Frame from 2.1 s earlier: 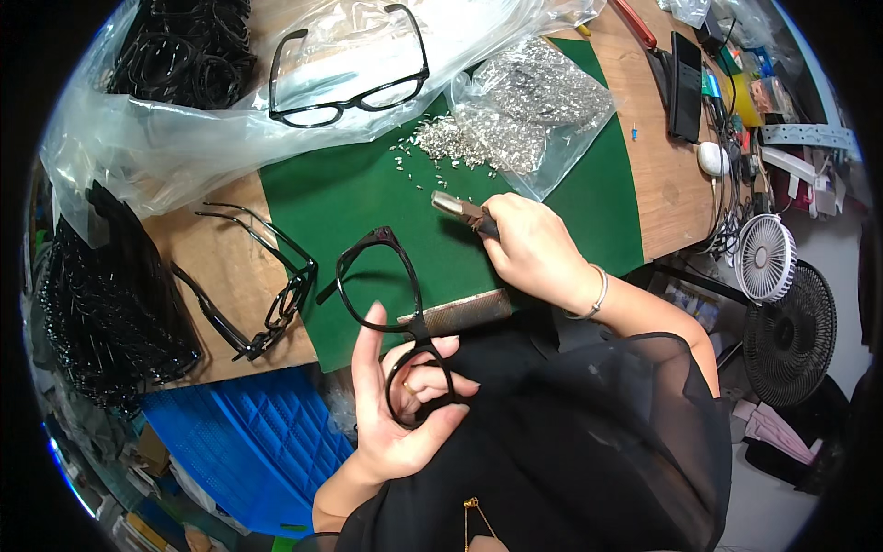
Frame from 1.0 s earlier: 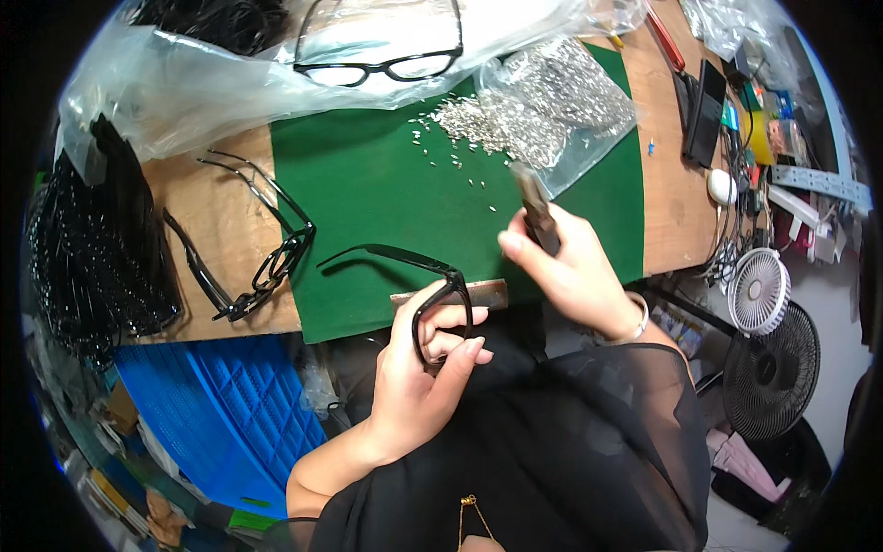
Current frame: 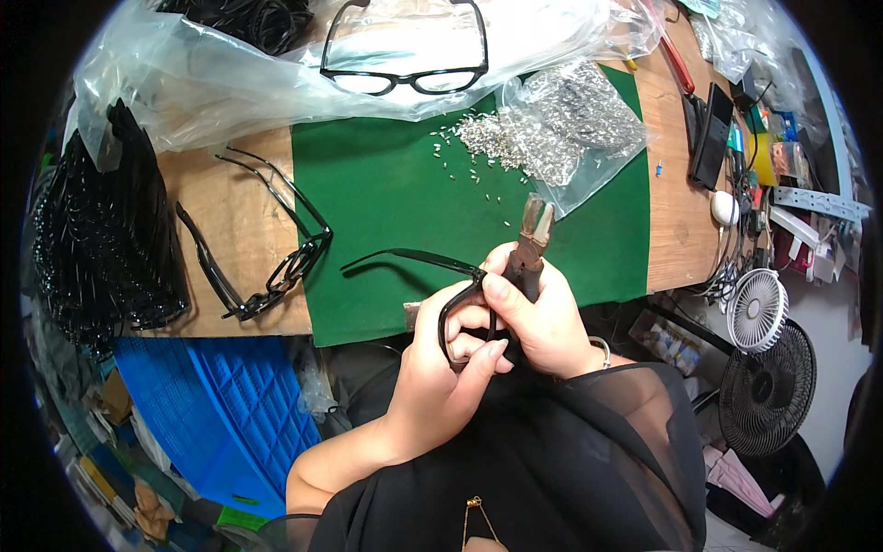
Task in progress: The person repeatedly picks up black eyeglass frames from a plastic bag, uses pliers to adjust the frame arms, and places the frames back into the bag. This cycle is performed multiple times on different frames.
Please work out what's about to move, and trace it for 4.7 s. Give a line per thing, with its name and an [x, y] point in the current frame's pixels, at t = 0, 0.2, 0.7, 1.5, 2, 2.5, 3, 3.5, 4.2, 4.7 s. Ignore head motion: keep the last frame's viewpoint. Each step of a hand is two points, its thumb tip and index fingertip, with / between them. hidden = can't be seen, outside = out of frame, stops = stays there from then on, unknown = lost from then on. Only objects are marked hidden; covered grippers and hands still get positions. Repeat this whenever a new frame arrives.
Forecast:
metal pliers: [528, 251] [524, 203] [479, 166] [531, 245] [501, 343] [485, 347] [496, 289] [491, 292] [488, 211] [557, 256]
black eyeglass frame: [461, 295] [457, 259] [401, 302] [463, 301] [432, 358] [415, 357] [307, 260] hidden hidden hidden
black eyeglass frame: [403, 73] [403, 73] [403, 73] [403, 73] [403, 73] [403, 73] [403, 73] [407, 58] [239, 316] [451, 237]
left hand: [495, 343]/[473, 281] [488, 306]/[466, 250] [440, 349]/[412, 287] [500, 346]/[467, 286] [459, 419]/[452, 357] [449, 393]/[454, 366] [319, 292]/[313, 252] [426, 101]/[425, 69] [151, 278]/[157, 245] [481, 341]/[389, 230]
right hand: [485, 277]/[488, 273] [496, 227]/[502, 231] [489, 185]/[500, 173] [482, 279]/[489, 272] [496, 360]/[491, 336] [490, 344]/[493, 325] [492, 305]/[494, 282] [499, 310]/[497, 292] [500, 229]/[511, 218] [523, 283]/[530, 278]

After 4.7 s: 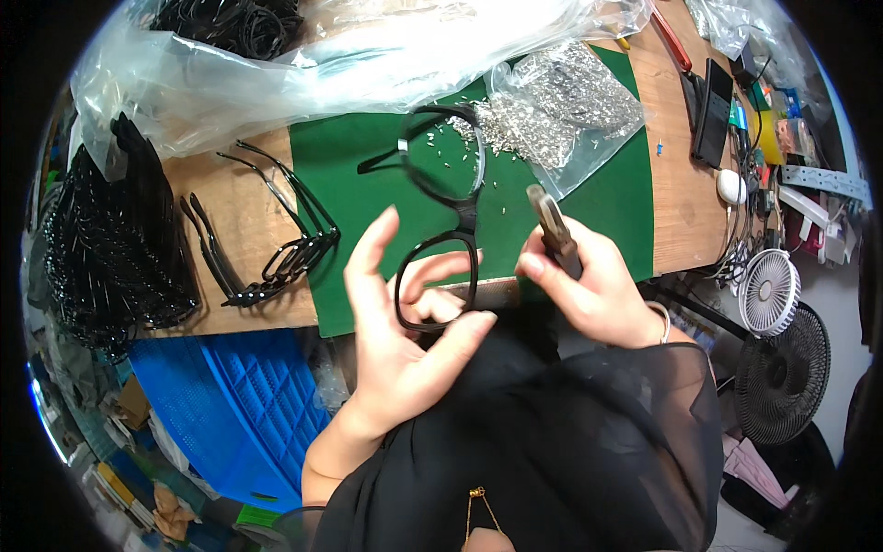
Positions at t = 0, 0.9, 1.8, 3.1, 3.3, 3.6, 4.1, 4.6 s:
metal pliers: [556, 236] [535, 265] [496, 319] [552, 261] [526, 255] [514, 241] [487, 339] [486, 336]
black eyeglass frame: [444, 218] [441, 197] [412, 215] [460, 297] [447, 295] [448, 298] [428, 356] [414, 352]
left hand: [479, 323]/[383, 213] [497, 307]/[417, 199] [474, 338]/[386, 211] [487, 352]/[456, 287] [481, 346]/[448, 283] [478, 363]/[454, 289] [455, 409]/[449, 354] [450, 387]/[456, 354]
right hand: [522, 265]/[530, 260] [494, 299]/[487, 260] [506, 350]/[518, 317] [495, 288]/[501, 282] [472, 280]/[478, 273] [471, 282]/[476, 268] [496, 354]/[489, 328] [482, 337]/[489, 313]

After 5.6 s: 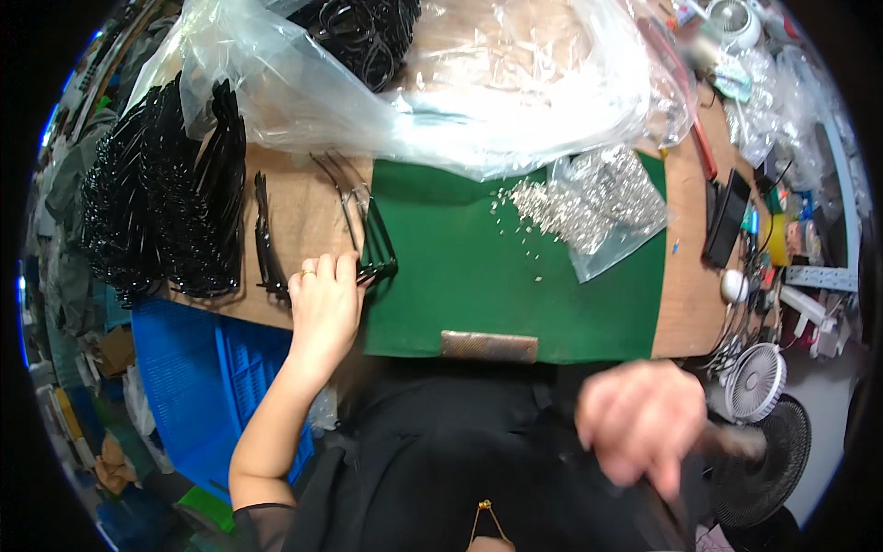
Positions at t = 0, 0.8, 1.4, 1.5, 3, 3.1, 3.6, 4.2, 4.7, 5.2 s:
metal pliers: [717, 440] [679, 449] [567, 274] [564, 271] [607, 327] [598, 316] [555, 378] [534, 363] [544, 272] [574, 329]
black eyeglass frame: hidden hidden [382, 89] [391, 91] [530, 261] [534, 262] [506, 274] [498, 269] [464, 334] [508, 340]
tangled bunch of black eyeglass frames: [366, 39] [381, 51] [382, 50] [393, 53] [386, 85] stops
left hand: [359, 280]/[352, 246] [376, 52]/[361, 61] [374, 43]/[386, 63] [362, 34]/[387, 52] [552, 352]/[532, 267] [554, 352]/[533, 266] [528, 380]/[496, 269] [510, 375]/[490, 265] [489, 431]/[435, 299] [516, 388]/[510, 338]
right hand: [655, 461]/[637, 462] [599, 426]/[592, 414] [570, 295]/[573, 269] [564, 290]/[568, 269] [562, 341]/[568, 338] [562, 340]/[566, 334] [544, 402]/[546, 385] [541, 392]/[555, 372] [549, 290]/[557, 277] [537, 338]/[544, 333]

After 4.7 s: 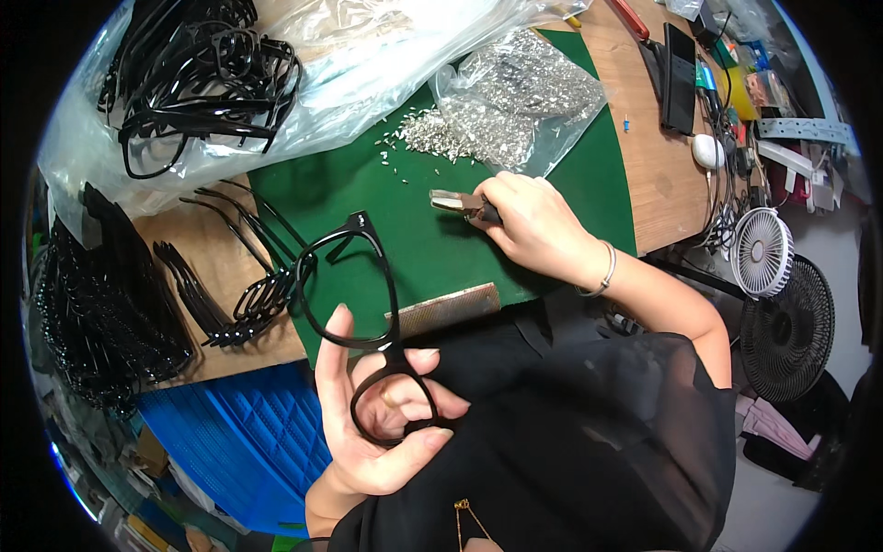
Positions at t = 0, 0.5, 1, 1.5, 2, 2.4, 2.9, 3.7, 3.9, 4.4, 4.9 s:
metal pliers: [472, 206] [514, 276] [486, 255] [495, 269] [512, 275] [499, 274] [498, 270] [497, 268] [497, 267] [479, 217] [460, 197]
black eyeglass frame: [375, 338] [438, 317] [440, 318] [443, 337] [446, 331] [440, 335] [442, 333] [439, 337] [440, 335] [433, 261] [412, 319]
left hand: [446, 440]/[335, 308] [473, 365]/[444, 311] [476, 374]/[447, 314] [482, 390]/[449, 327] [491, 382]/[447, 321] [486, 388]/[446, 320] [487, 387]/[448, 322] [480, 397]/[450, 321] [483, 397]/[450, 322] [465, 307]/[437, 255] [450, 375]/[423, 313]
right hand: [485, 223]/[489, 206] [470, 305]/[479, 293] [456, 308]/[457, 291] [458, 323]/[454, 300] [468, 319]/[466, 293] [461, 316]/[453, 296] [463, 317]/[454, 295] [467, 311]/[455, 291] [464, 313]/[453, 296] [453, 242]/[451, 239] [478, 210]/[479, 198]

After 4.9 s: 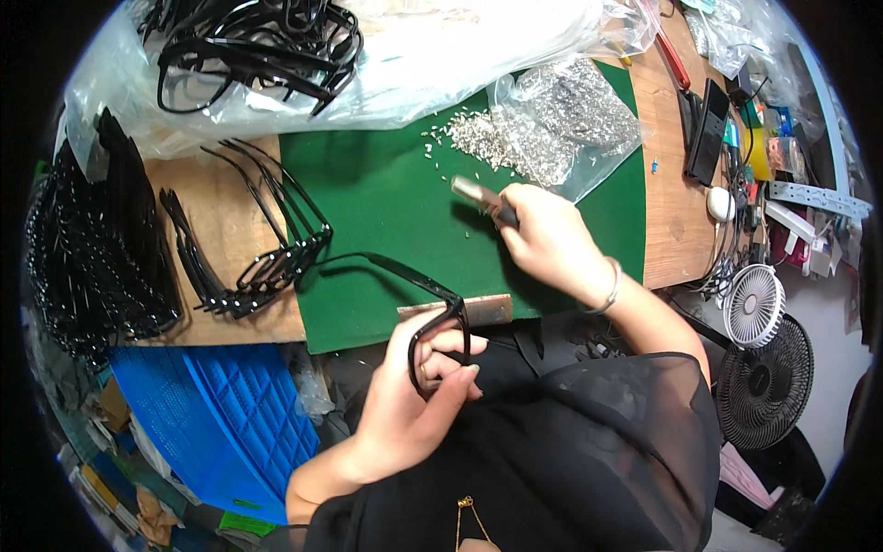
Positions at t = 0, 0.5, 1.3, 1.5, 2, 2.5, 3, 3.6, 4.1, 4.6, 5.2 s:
metal pliers: [493, 204] [487, 195] [517, 258] [517, 271] [481, 370] [490, 354] [503, 269] [510, 243] [518, 244] [521, 267] [546, 261]
black eyeglass frame: [435, 317] [438, 310] [455, 326] [448, 333] [430, 383] [412, 374] [288, 279] hidden hidden hidden hidden
small stack of black eyeglass frames: [263, 265] [263, 265] [263, 265] [263, 265] [263, 265] [263, 265] [261, 261] [108, 209] hidden hidden hidden
black eyeglass frame: hidden hidden hidden hidden hidden hidden hidden hidden hidden outside [351, 11]
left hand: [464, 378]/[448, 313] [468, 368]/[451, 303] [490, 381]/[464, 311] [484, 395]/[459, 321] [452, 434]/[450, 386] [443, 411]/[446, 378] [302, 293]/[273, 260] [123, 290]/[120, 256] [187, 237]/[184, 200] outside/[364, 2] outside
right hand: [508, 220]/[511, 209] [490, 212]/[503, 202] [474, 310]/[480, 298] [473, 321]/[477, 304] [490, 382]/[485, 360] [488, 372]/[497, 340] [485, 312]/[493, 291] [485, 276]/[490, 267] [493, 277]/[498, 263] [501, 294]/[503, 274] [523, 286]/[525, 265]

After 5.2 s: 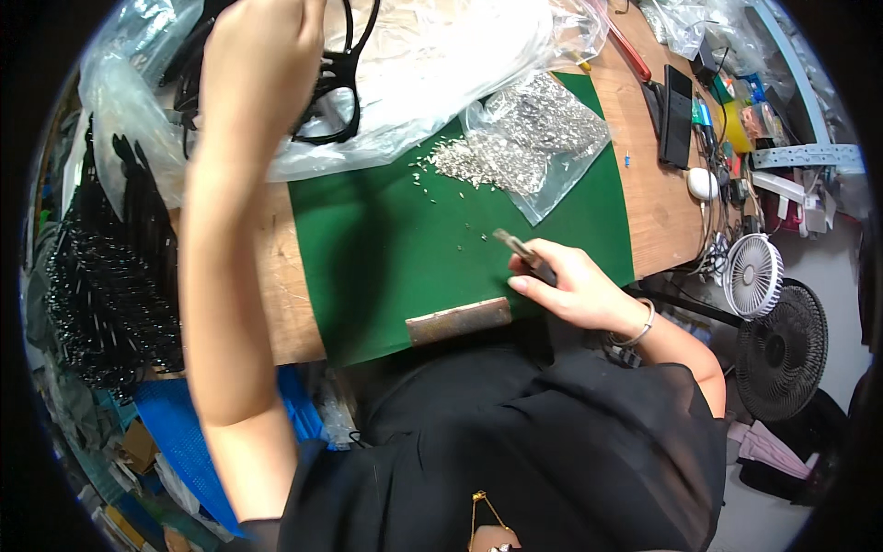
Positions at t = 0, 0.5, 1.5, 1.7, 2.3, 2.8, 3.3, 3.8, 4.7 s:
metal pliers: [531, 259] [481, 256] [475, 216] [468, 224] [493, 272] [503, 312] [474, 345] [482, 337] [488, 296]
black eyeglass frame: [334, 66] [357, 134] [327, 277] [366, 259] [385, 264] [372, 274] [389, 266] [392, 262] [364, 282]
black eyeglass frame: hidden [430, 110] [419, 156] stops
left hand: [330, 4]/[332, 1] [400, 148]/[402, 121] [405, 348]/[291, 277] [442, 337]/[342, 258] [471, 327]/[374, 269] [459, 368]/[347, 280] [450, 356]/[370, 268] [451, 352]/[373, 262] [439, 366]/[355, 281]
right hand: [513, 284]/[514, 266] [499, 269]/[482, 228] [490, 233]/[493, 222] [485, 236]/[490, 223] [462, 313]/[467, 304] [488, 355]/[484, 335] [488, 354]/[503, 339] [486, 366]/[488, 358] [494, 308]/[499, 290]

